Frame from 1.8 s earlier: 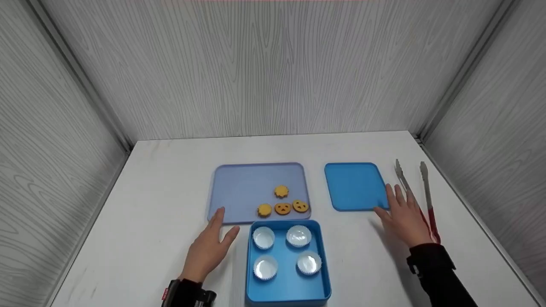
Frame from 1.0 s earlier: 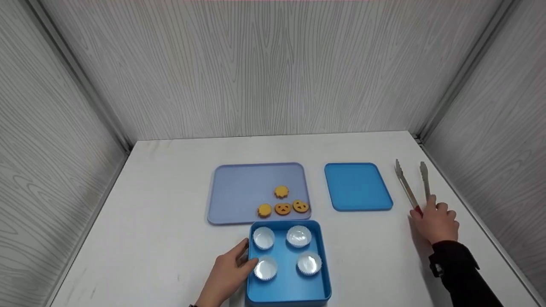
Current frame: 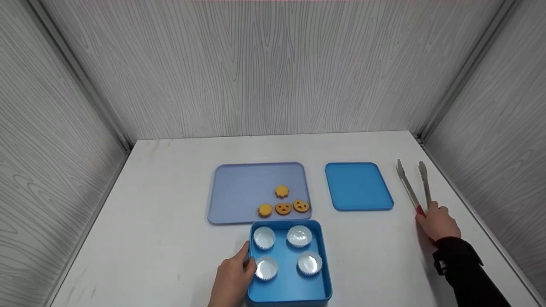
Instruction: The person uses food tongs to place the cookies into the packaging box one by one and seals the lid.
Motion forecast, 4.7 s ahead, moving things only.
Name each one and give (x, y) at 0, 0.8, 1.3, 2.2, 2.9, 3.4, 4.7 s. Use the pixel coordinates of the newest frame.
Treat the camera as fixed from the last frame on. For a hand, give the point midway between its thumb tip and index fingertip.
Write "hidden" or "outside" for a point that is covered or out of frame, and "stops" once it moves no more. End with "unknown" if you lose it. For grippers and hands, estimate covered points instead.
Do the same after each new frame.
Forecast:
metal tongs with red handles: (421, 199) (400, 179) (354, 185) (317, 203) (315, 204) (315, 204) (334, 212)
right hand: (421, 208) (406, 192) (371, 200) (336, 214) (331, 215) (331, 215) (356, 222)

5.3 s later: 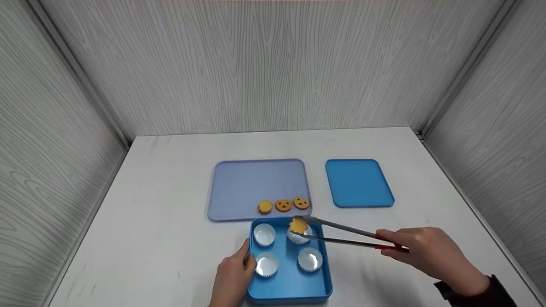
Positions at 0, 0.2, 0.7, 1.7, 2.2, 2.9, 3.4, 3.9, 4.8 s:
metal tongs with red handles: (351, 236) (350, 239) (348, 240) (348, 240) (346, 236) (344, 212) (342, 212) (340, 210) (336, 207)
right hand: (377, 240) (375, 243) (370, 244) (368, 244) (372, 241) (371, 225) (365, 224) (361, 221) (356, 217)

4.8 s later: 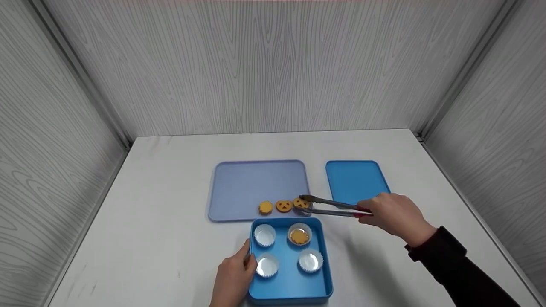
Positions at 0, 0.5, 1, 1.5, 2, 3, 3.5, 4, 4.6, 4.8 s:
metal tongs with red handles: (336, 208) (333, 205) (331, 201) (332, 203) (331, 202) (328, 210) (314, 234) (308, 235) stops
chocolate chip cookie: (301, 203) (301, 197) (299, 192) (298, 194) (301, 190) (288, 195) (270, 226) (267, 228) stops
right hand: (356, 218) (358, 215) (350, 210) (349, 212) (350, 212) (355, 217) (341, 237) (334, 238) stops

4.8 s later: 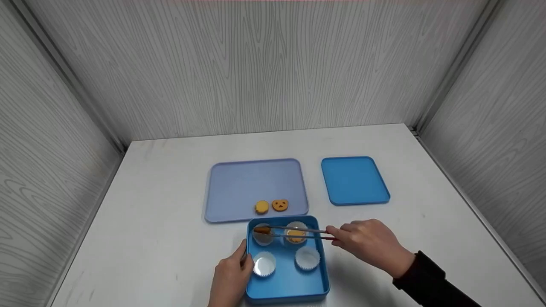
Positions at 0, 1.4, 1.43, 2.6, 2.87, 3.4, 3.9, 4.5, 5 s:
metal tongs with red handles: (302, 233) (324, 210) (324, 209) (320, 209) (319, 208) (320, 205) stops
right hand: (327, 234) (347, 217) (347, 216) (338, 216) (338, 216) stops

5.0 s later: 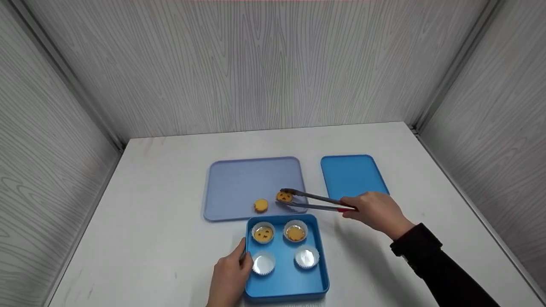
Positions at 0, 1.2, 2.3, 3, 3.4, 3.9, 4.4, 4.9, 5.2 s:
metal tongs with red handles: (319, 202) (321, 200) (324, 200) (324, 200) (325, 200) (330, 203) (334, 207) (342, 221) (344, 227)
chocolate chip cookie: (284, 197) (286, 192) (288, 191) (288, 191) (289, 192) (291, 193) (292, 198) (296, 217) (297, 224)
right hand: (339, 210) (342, 207) (349, 206) (350, 207) (352, 207) (357, 208) (363, 210) (372, 221) (375, 227)

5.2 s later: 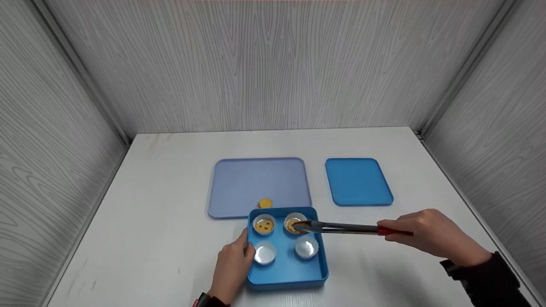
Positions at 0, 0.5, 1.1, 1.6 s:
metal tongs with red handles: (348, 229) (348, 235) (347, 238) (349, 242)
chocolate chip cookie: (301, 224) (302, 233) (303, 240) (305, 246)

